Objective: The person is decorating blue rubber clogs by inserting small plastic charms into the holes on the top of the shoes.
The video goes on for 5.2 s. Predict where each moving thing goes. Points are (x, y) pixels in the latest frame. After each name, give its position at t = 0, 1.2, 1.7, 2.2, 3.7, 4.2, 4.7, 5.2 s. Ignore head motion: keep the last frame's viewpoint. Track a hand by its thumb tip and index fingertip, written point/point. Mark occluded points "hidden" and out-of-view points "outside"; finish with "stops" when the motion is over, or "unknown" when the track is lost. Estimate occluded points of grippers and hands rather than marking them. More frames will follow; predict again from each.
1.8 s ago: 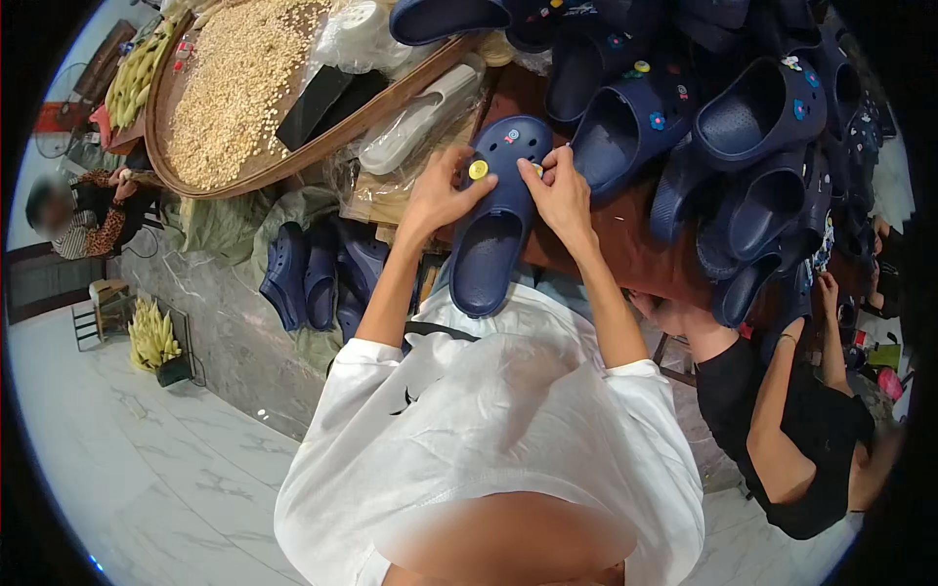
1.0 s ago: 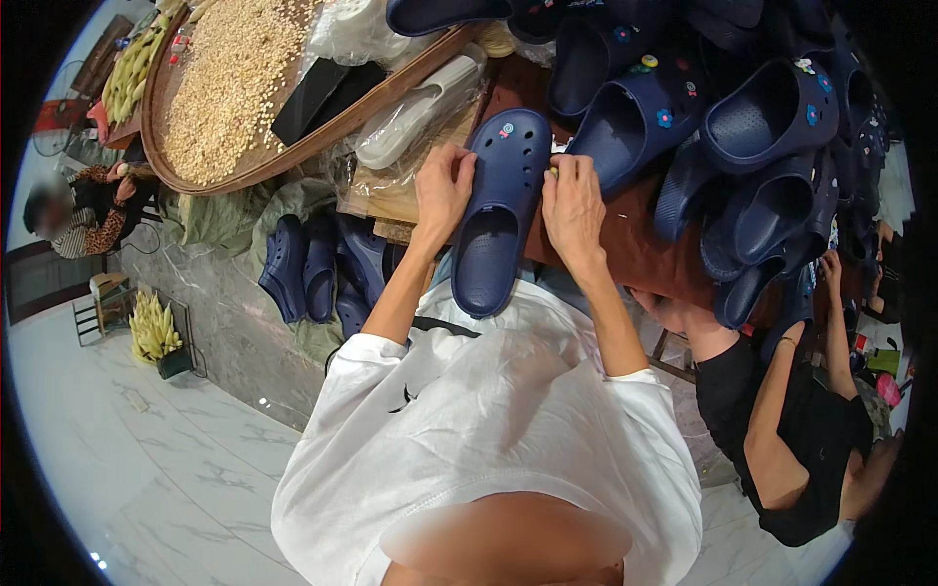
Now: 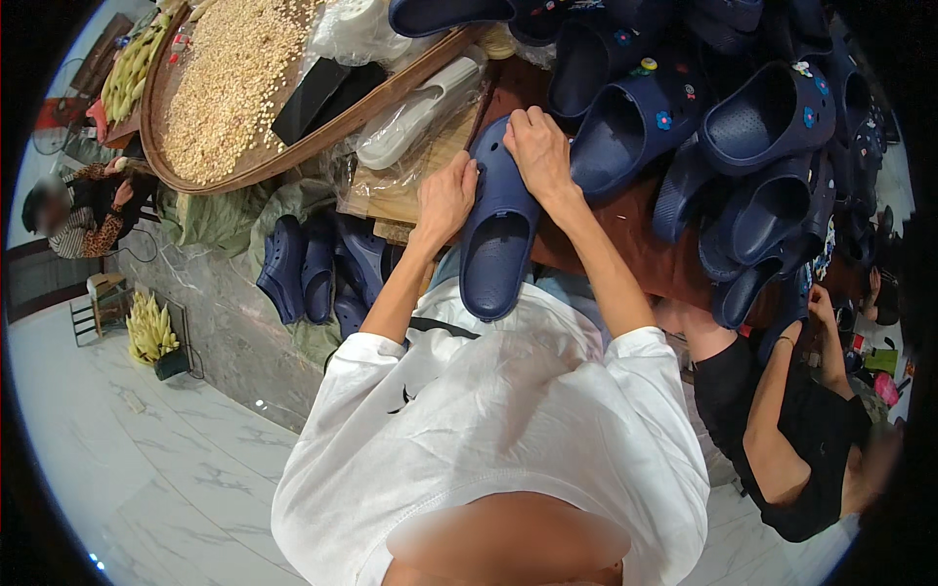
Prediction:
navy blue rubber clog: (500, 217) (511, 218) (510, 218) (508, 218) (508, 222) (502, 231) (404, 220) (326, 277)
round yellow charm: hidden (489, 175) (489, 174) (490, 177) (563, 106) (556, 180) stops
left hand: (475, 163)/(463, 172) (490, 182)/(475, 169) (494, 176)/(479, 169) (494, 175)/(475, 193) (571, 104)/(544, 107) (537, 209)/(523, 167) (371, 237)/(385, 196) (306, 296)/(295, 276)
right hand: (506, 132)/(516, 127) (555, 130)/(557, 116) (548, 183)/(538, 170) (548, 184)/(537, 173) (520, 238)/(551, 202) (576, 221)/(588, 202) (572, 216)/(582, 197) (580, 218)/(596, 205)

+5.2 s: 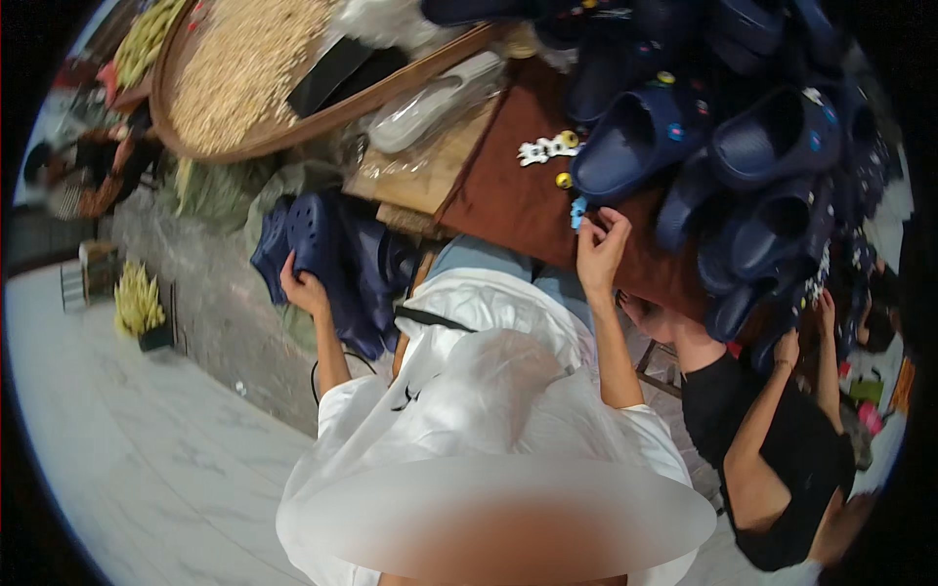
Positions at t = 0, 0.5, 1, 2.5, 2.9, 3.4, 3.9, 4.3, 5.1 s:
navy blue rubber clog: (322, 256) (337, 235) (351, 237) stops
navy blue rubber clog: (642, 139) (646, 135) (619, 172) (512, 195) (520, 194) (520, 193) (518, 193) (530, 201) (529, 212)
yellow ring charm: (665, 79) (665, 79) (651, 108) (524, 130) (524, 130) (524, 130) (524, 130) (524, 130) hidden
left hand: (300, 274)/(292, 253) (343, 245)/(330, 240) (393, 196)/(388, 185) (475, 199)/(471, 165) (477, 191)/(474, 160) (491, 153)/(483, 137) (524, 146)/(492, 133) (504, 146)/(498, 148) (590, 162)/(594, 147)
right hand: (584, 220)/(602, 209) (618, 172)/(655, 171) (591, 231)/(621, 214) (563, 202)/(580, 181) (591, 163)/(601, 152) (589, 166)/(599, 165) (546, 186)/(557, 189) (598, 186)/(599, 186) (616, 185)/(618, 181)

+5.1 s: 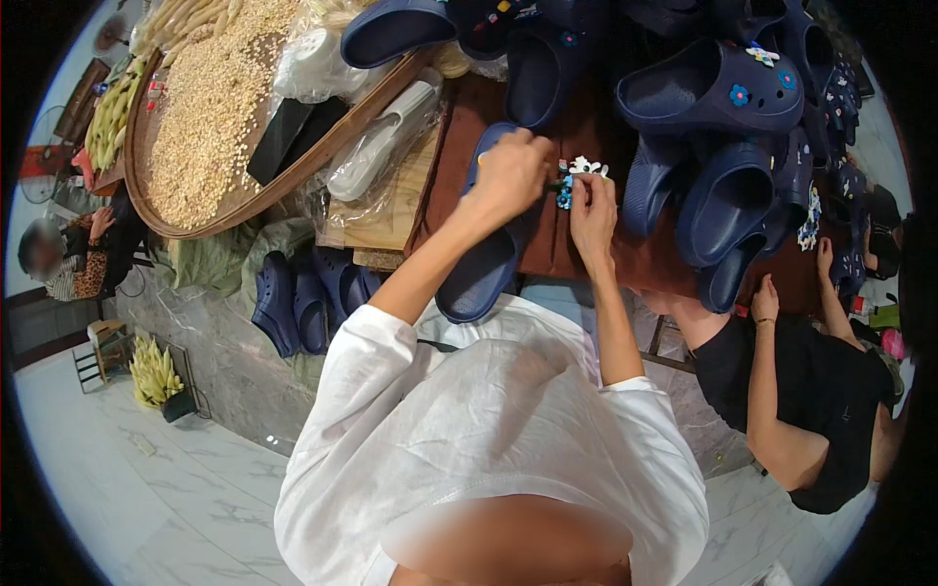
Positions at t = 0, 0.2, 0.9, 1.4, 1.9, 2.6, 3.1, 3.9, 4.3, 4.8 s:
navy blue rubber clog: (492, 230) (491, 220) (492, 220) (493, 223) (493, 227) (495, 223) (489, 226) (405, 234) (281, 297) (321, 288)
yellow ring charm: hidden hidden (497, 153) (521, 163) (547, 175) hidden hidden hidden hidden hidden
left hand: (541, 166)/(543, 150) (501, 158)/(483, 137) (503, 155)/(478, 164) (491, 145)/(477, 151) (534, 172)/(524, 152) (487, 195)/(499, 181) (487, 197)/(496, 182) (376, 262)/(384, 261) (274, 345)/(277, 332) (320, 284)/(322, 289)
right hand: (576, 182)/(578, 177) (544, 167)/(555, 163) (547, 164)/(557, 168) (532, 174)/(544, 161) (540, 183)/(550, 163) (518, 150)/(541, 135) (559, 149)/(559, 142) (567, 182)/(573, 166) (560, 198)/(567, 180) (573, 216)/(579, 197)

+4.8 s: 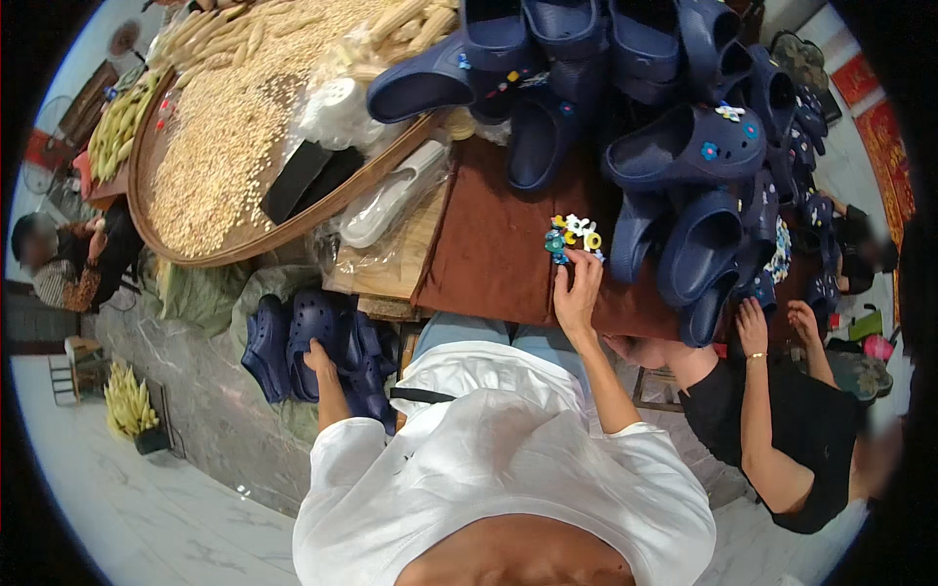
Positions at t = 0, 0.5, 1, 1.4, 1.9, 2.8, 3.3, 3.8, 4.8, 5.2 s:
navy blue rubber clog: (686, 146) (683, 149) (618, 212) (510, 279) stops
white cartoon charm: (730, 113) (730, 113) (648, 156) (507, 224) (505, 225) (505, 225) (505, 225) (507, 224) (506, 206) (506, 199)
left hand: (312, 332)/(314, 338) (315, 344)/(312, 363) (311, 346)/(298, 357) (411, 276)/(408, 261) (506, 250)/(475, 254) (486, 237)/(481, 244) (500, 235)/(491, 247) (524, 232)/(496, 218) (496, 210)/(489, 209) (518, 201)/(499, 191)
right hand: (563, 268)/(568, 251) (622, 174)/(646, 177) (565, 279)/(589, 247) (502, 343)/(504, 328) (527, 274)/(541, 275) (533, 255)/(544, 243) (512, 272)/(522, 250) (565, 249)/(572, 236) (534, 210)/(540, 208) (559, 231)/(565, 217)

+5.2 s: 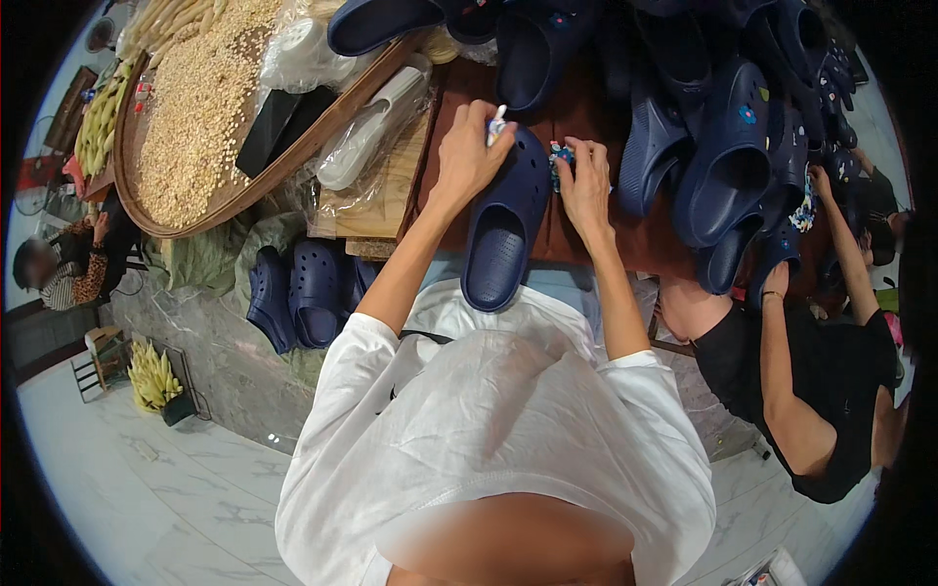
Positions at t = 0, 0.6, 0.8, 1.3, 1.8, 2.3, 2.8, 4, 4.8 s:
navy blue rubber clog: (506, 215) (496, 225) (490, 222) (369, 221) (346, 296) (383, 285) (372, 294) (377, 291) (363, 296)
left hand: (510, 125)/(489, 115) (557, 193)/(544, 140) (517, 218)/(484, 169) (355, 242)/(334, 210) (343, 327)/(322, 305) (366, 315)/(376, 316) (357, 315)/(361, 308) (370, 303)/(366, 300) (459, 291)/(463, 271)
right hand: (561, 157)/(568, 142) (577, 203)/(580, 188) (575, 202)/(576, 187) (575, 198)/(576, 184) (575, 202)/(576, 188) (573, 203)/(572, 189) (571, 204)/(569, 193) (587, 227)/(584, 215) (688, 206)/(719, 205)

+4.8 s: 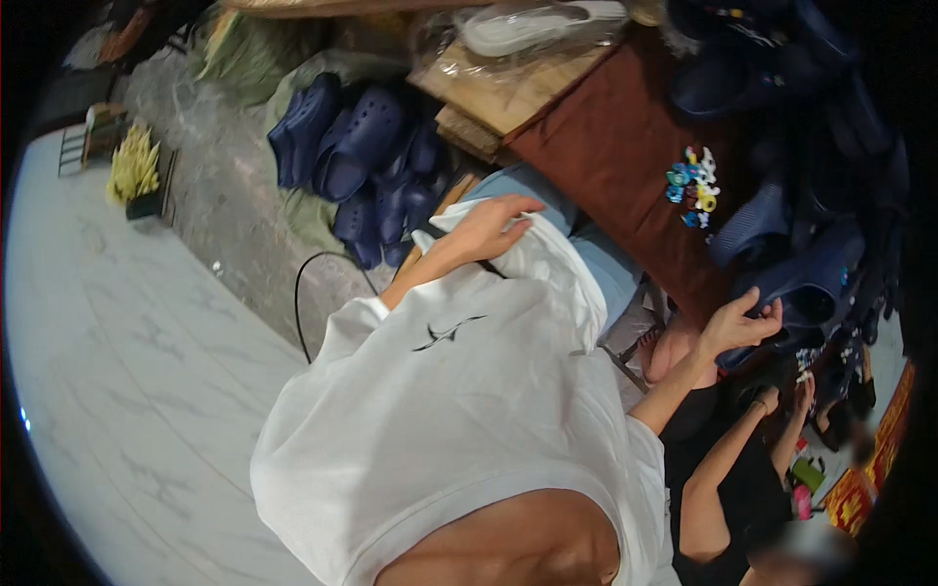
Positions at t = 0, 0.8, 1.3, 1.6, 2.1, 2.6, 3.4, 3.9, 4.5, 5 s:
navy blue rubber clog: (799, 286) (615, 129) (615, 130) (618, 132) (600, 165) (598, 167) (609, 162) (606, 157) (608, 157) (601, 152)
blue flower charm: hidden (612, 92) (610, 92) (610, 99) (590, 123) hidden hidden hidden hidden hidden
small pale yellow charm: hidden hidden (657, 112) (658, 122) (647, 158) (647, 160) (647, 164) hidden hidden hidden
green leaf charm: hidden (621, 52) (654, 54) (688, 102) (688, 102) (688, 102) (688, 102) (688, 102) (688, 110) hidden
left hand: (527, 222)/(540, 205) (391, 171)/(393, 167) (608, 143)/(617, 130) (635, 180)/(636, 170) (614, 134)/(576, 104) (603, 115)/(588, 104) (598, 104)/(605, 108) (706, 175)/(706, 165) (604, 194)/(598, 177) (609, 128)/(626, 116)
right hand: (763, 288)/(777, 303) (581, 222)/(595, 201) (627, 196)/(653, 181) (640, 181)/(657, 158) (649, 166)/(660, 170) (648, 145)/(654, 155) (659, 162)/(653, 162) (694, 194)/(698, 188) (636, 101)/(668, 101) (646, 96)/(654, 103)

